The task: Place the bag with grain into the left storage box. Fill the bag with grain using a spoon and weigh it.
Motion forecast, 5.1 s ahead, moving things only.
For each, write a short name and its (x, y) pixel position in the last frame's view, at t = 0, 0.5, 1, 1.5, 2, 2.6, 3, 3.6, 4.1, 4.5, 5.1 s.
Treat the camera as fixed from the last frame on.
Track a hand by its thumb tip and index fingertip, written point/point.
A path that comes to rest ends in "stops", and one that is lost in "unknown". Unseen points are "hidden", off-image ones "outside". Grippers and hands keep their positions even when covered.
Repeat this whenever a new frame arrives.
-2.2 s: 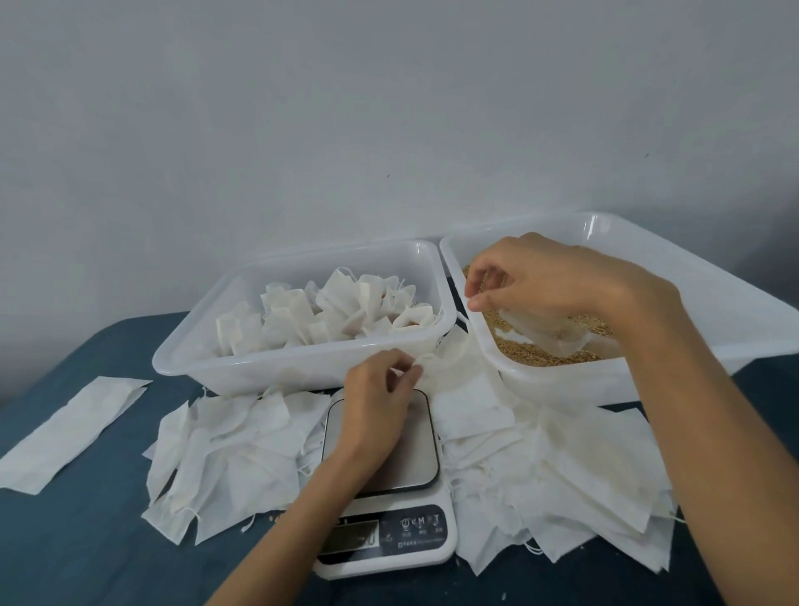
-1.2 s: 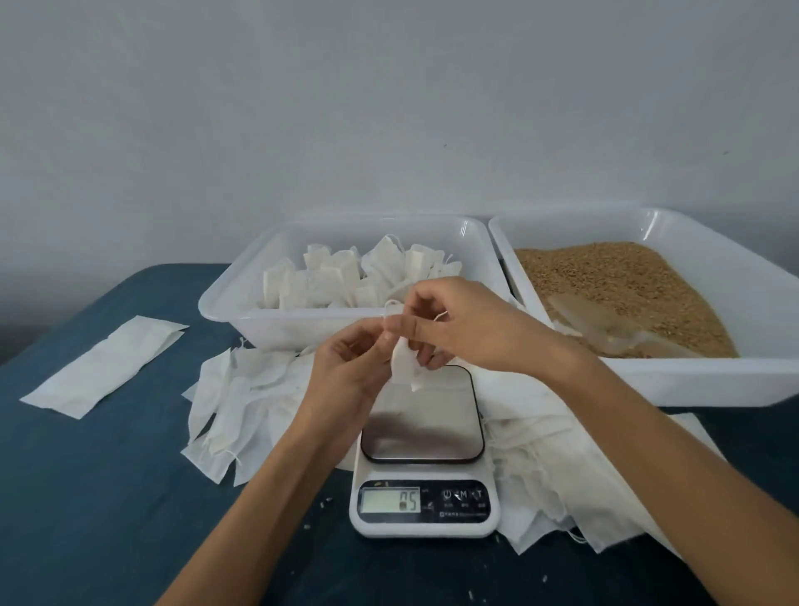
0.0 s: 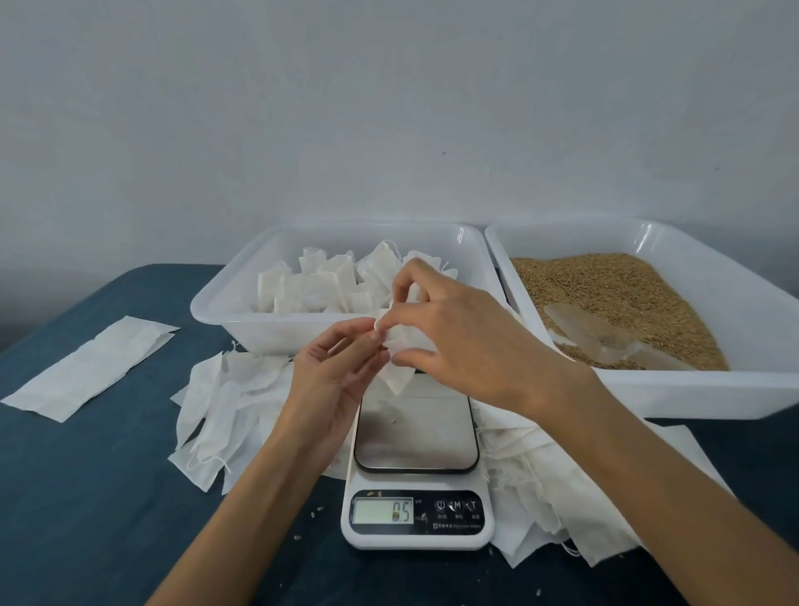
white drawstring filter bag: (399, 350) (396, 330) (400, 351) (407, 327) (423, 320) (444, 325) (425, 374) (414, 379) (415, 355) (401, 361) (398, 362)
clear plastic scoop: (604, 339) (604, 339) (604, 339) (604, 339) (604, 339) (604, 339) (604, 339) (597, 337) (595, 336) (603, 317) (560, 286)
left hand: (376, 340)/(377, 327) (380, 330)/(383, 330) (388, 350)/(395, 331) (389, 350)/(394, 327) (384, 339)/(394, 320) (395, 355)/(390, 326) (441, 389)/(438, 340) (461, 380)/(441, 351) (459, 348)/(444, 337) (450, 357)/(426, 345) (435, 357)/(423, 346)
right hand: (389, 357)/(379, 336) (400, 338)/(411, 340) (410, 333)/(419, 329) (422, 315)/(460, 338) (438, 299)/(481, 321) (454, 289)/(465, 312) (398, 333)/(423, 363) (409, 309)/(421, 369) (625, 362)/(637, 349) (644, 325)/(661, 320) (571, 296)/(582, 295)

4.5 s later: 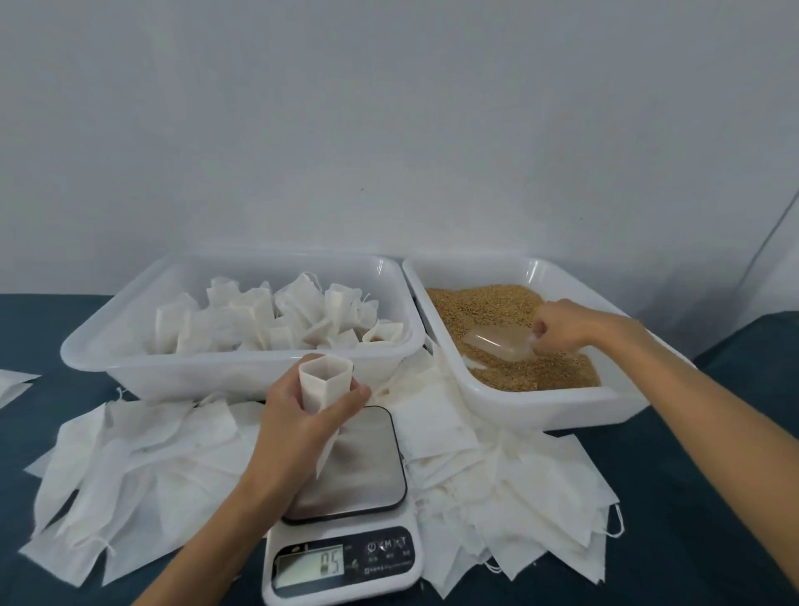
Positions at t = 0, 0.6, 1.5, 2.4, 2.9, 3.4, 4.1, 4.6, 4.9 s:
white drawstring filter bag: (326, 400) (323, 400) (332, 402) (355, 403) (354, 403) (350, 406) (354, 410) stops
clear plastic scoop: (506, 342) (470, 315) (479, 301) (424, 347) (424, 347) (420, 348) stops
left hand: (376, 393)/(351, 381) (360, 392)/(348, 382) (373, 397)/(364, 381) (397, 402)/(377, 384) (396, 402)/(380, 380) (396, 399)/(383, 372) (401, 405)/(390, 379) stops
right hand: (538, 348)/(550, 345) (479, 325)/(488, 323) (502, 314)/(508, 321) (474, 336)/(450, 317) (474, 319)/(447, 300) (474, 316)/(448, 297) (471, 317)/(442, 298) stops

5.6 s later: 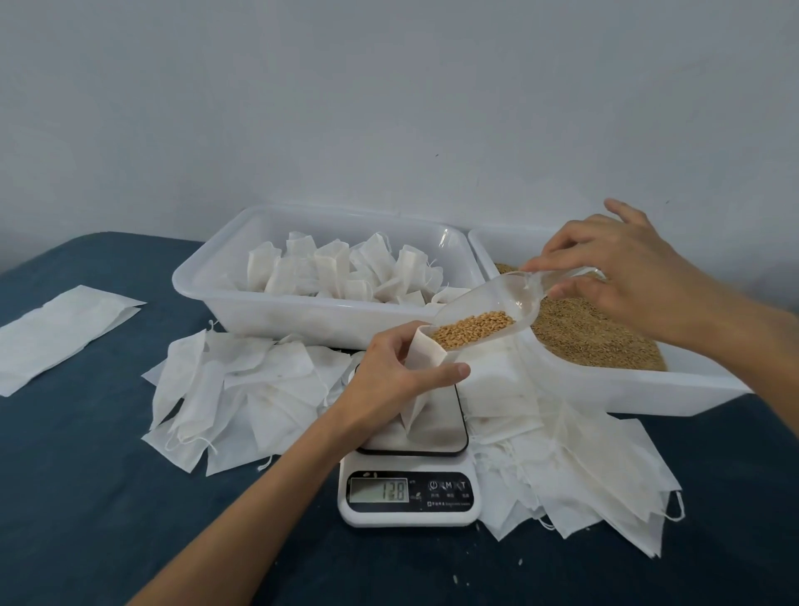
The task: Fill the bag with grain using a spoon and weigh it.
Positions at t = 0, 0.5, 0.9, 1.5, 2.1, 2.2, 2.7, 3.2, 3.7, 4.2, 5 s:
clear plastic scoop: (492, 314) (492, 313) (492, 310) (493, 310) (492, 310) (492, 310) (492, 307) (490, 308) (490, 308) (490, 311) (561, 333)
left hand: (465, 367)/(454, 351) (468, 364)/(450, 347) (466, 362)/(450, 352) (467, 362)/(446, 352) (463, 365)/(448, 350) (465, 364)/(449, 349) (466, 365)/(448, 349) (464, 364)/(448, 342) (462, 364)/(449, 344) (460, 363)/(446, 344) (432, 332)/(447, 346)
right hand: (552, 288)/(522, 267) (550, 289)/(521, 266) (551, 286)/(523, 264) (551, 287)/(523, 264) (551, 286)/(524, 263) (551, 286)/(524, 263) (553, 283)/(523, 262) (549, 284)/(520, 262) (551, 283)/(522, 261) (547, 291)/(521, 270) (600, 346)/(602, 341)

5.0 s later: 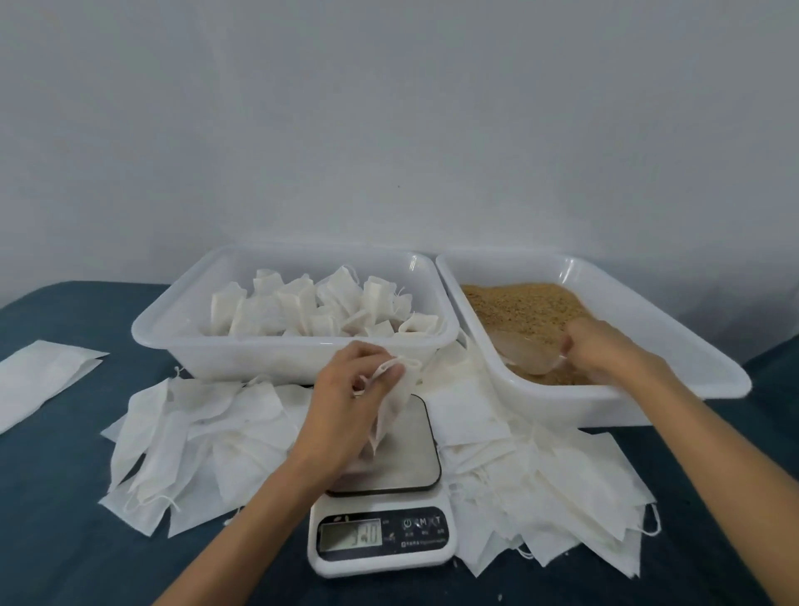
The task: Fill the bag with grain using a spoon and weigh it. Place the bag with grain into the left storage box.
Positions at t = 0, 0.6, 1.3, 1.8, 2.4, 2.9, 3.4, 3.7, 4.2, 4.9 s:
white drawstring filter bag: (390, 400) (353, 313) (387, 321) (387, 321) (387, 321) hidden hidden hidden hidden hidden
white drawstring filter bag: (468, 411) (468, 411) (472, 409) (478, 405) (437, 384) (374, 381) (393, 388) (404, 377) (384, 379) (389, 368)
left hand: (396, 365)/(411, 378) (353, 295)/(345, 313) (470, 428)/(476, 425) (491, 426)/(483, 415) (421, 358)/(423, 380) (346, 360)/(349, 377) (394, 390)/(397, 387) (368, 373)/(374, 370) (372, 373)/(377, 363) (369, 367)/(367, 380)
right hand: (567, 362)/(569, 356) (499, 305)/(491, 297) (510, 308)/(506, 315) (544, 345)/(529, 336) (481, 325)/(473, 315) (415, 376)/(405, 366) (385, 384)/(388, 376) (414, 368)/(422, 366) (416, 359)/(408, 360) (426, 345)/(429, 355)

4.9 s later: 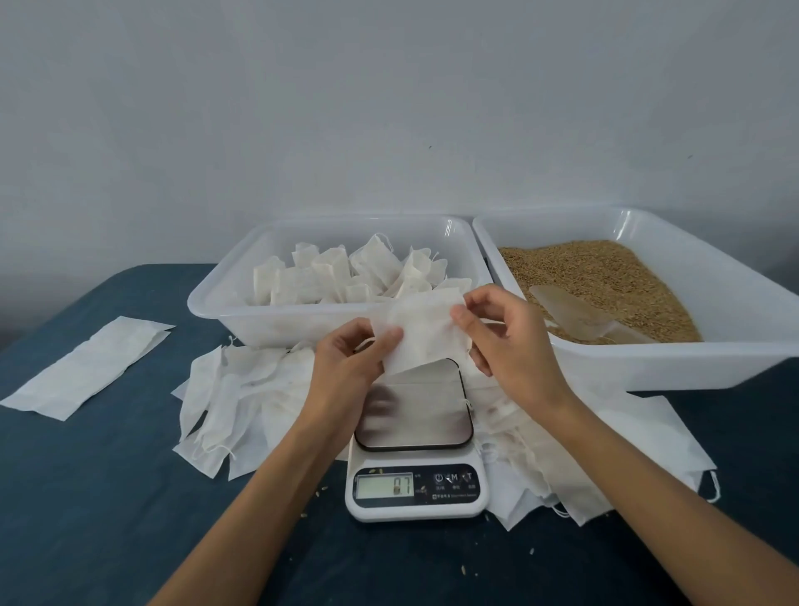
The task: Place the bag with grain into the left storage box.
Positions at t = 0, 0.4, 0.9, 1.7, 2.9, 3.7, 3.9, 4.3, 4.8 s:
clear plastic scoop: (579, 316) (579, 316) (579, 316) (579, 316) (579, 316) (598, 303) (588, 302) (539, 281) (553, 281)
white drawstring filter bag: (419, 330) (418, 325) (413, 331) (416, 333) (407, 360) (392, 350) stops
left hand: (400, 330)/(399, 342) (387, 321)/(388, 340) (377, 321)/(380, 304) (379, 320)/(371, 338) (455, 368)/(433, 329) (429, 349)/(418, 346) stops
right hand: (455, 305)/(459, 316) (448, 314)/(446, 332) (432, 329)/(464, 363) (443, 320)/(457, 353) (427, 275)/(407, 329) (630, 301)/(641, 307) (614, 297)/(630, 298) (562, 278)/(573, 275) (572, 287)/(588, 276)

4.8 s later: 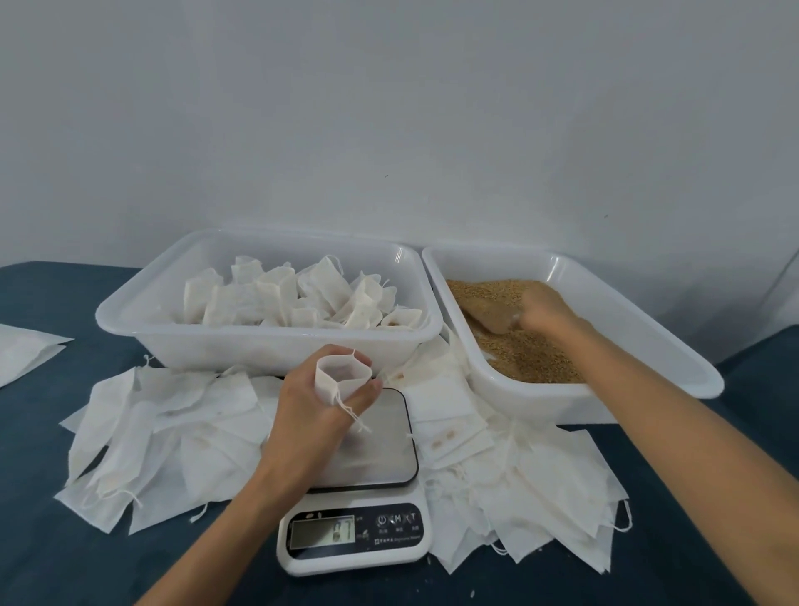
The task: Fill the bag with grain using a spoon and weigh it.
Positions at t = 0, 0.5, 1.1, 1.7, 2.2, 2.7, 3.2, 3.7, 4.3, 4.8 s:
clear plastic scoop: (493, 316) (512, 303) (446, 277) (434, 340) (426, 346) (421, 347) (419, 351) (414, 353) stops
left hand: (380, 382)/(370, 378) (381, 380)/(370, 377) (384, 388)/(373, 372) (383, 386)/(368, 370) (385, 395)/(372, 369) stops
right hand: (510, 323)/(524, 314) (524, 320)/(533, 309) (465, 302)/(461, 287) (466, 336)/(452, 314) (466, 340)/(456, 313) (460, 340)/(450, 312) (462, 338)/(449, 311) (461, 338)/(446, 310) stops

